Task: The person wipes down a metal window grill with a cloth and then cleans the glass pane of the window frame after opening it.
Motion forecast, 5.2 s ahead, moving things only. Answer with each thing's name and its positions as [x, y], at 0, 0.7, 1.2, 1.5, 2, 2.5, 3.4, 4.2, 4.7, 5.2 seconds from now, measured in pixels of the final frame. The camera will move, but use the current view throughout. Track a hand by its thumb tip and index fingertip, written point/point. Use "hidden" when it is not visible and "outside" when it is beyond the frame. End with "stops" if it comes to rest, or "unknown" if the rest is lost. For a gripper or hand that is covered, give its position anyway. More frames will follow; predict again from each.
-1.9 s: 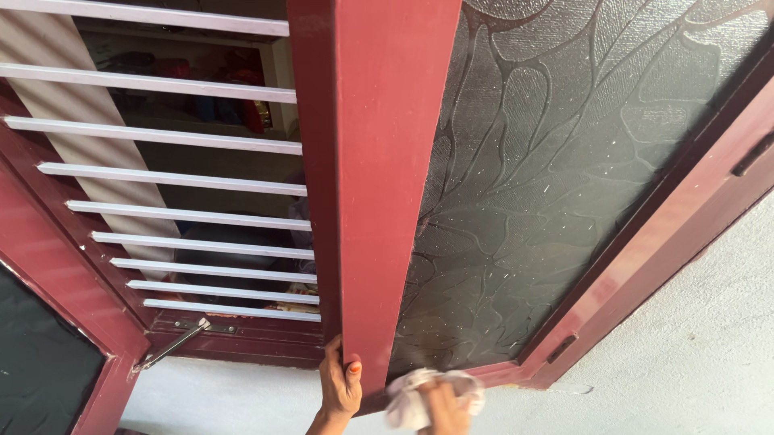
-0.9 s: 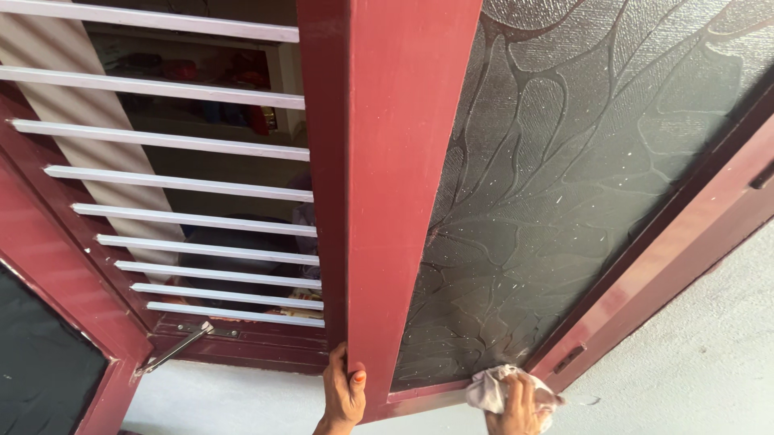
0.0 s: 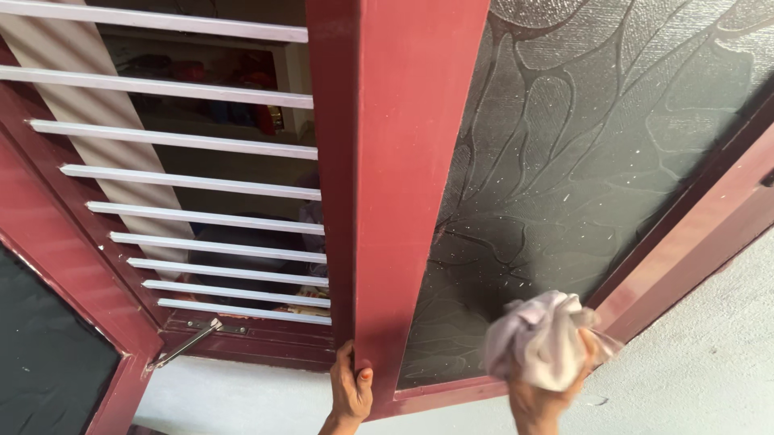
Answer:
pale pink cloth: [542, 338] [471, 285] [718, 39] [666, 122] [612, 209] [518, 366] [518, 387] [759, 162] [572, 365] [640, 305]
red window shutter with patterned glass: [535, 202] [560, 209] [521, 218] [523, 213] [520, 206] [530, 194] [524, 194] [474, 200] [462, 200] [453, 207]
left hand: [365, 371]/[358, 340] [362, 374]/[357, 343] [357, 374]/[355, 345] [359, 374]/[357, 348] [360, 371]/[359, 345] [365, 374]/[369, 355] [362, 380]/[368, 378] [349, 386]/[348, 362] [360, 386]/[349, 350] [353, 388]/[347, 359]
right hand: [502, 361]/[541, 329] [441, 300]/[451, 265] [582, 17]/outside unknown

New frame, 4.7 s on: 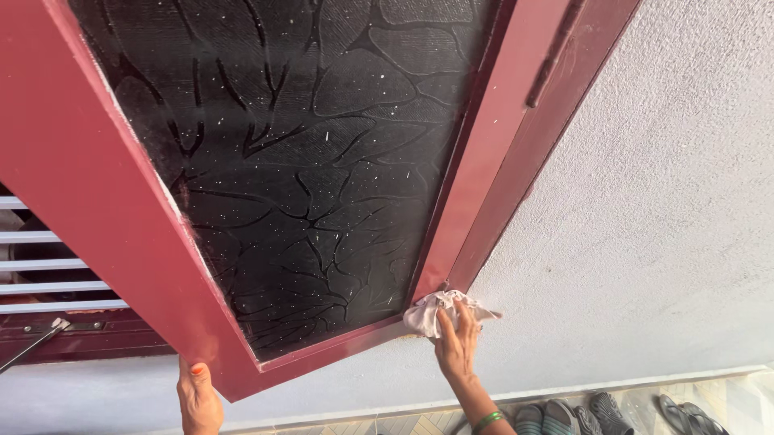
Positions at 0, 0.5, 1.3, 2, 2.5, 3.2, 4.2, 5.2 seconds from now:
pale pink cloth: [443, 312] [484, 249] [432, 322] [439, 322] [261, 384] outside [198, 402] [152, 344]
red window shutter with patterned glass: [293, 155] [289, 164] [289, 155] [299, 149] [309, 141] [304, 138] [314, 147] [324, 149]
left hand: [192, 368]/[196, 329] [192, 370]/[200, 338] [201, 353]/[202, 326] [192, 352]/[191, 323] [240, 411]/[214, 388] outside [209, 387]/[184, 365] [185, 343]/[134, 335]
right hand: [432, 328]/[439, 310] [456, 264]/[492, 246] [418, 323]/[450, 313] [434, 332]/[455, 315] [270, 403]/[269, 356] [344, 341]/[342, 326] [327, 352]/[330, 338] [340, 353]/[340, 339]

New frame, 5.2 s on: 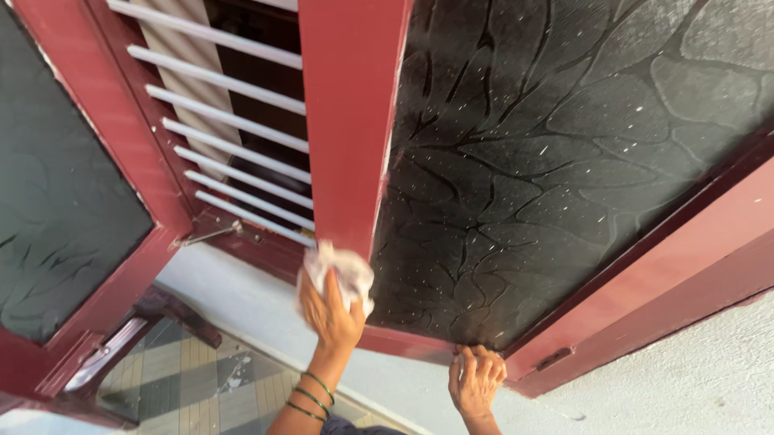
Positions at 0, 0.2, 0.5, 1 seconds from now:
pale pink cloth: [337, 278] [340, 337] [383, 352] [379, 358]
left hand: [357, 288]/[330, 265] [345, 330]/[314, 313] [358, 333]/[350, 338] [384, 366]/[372, 337]

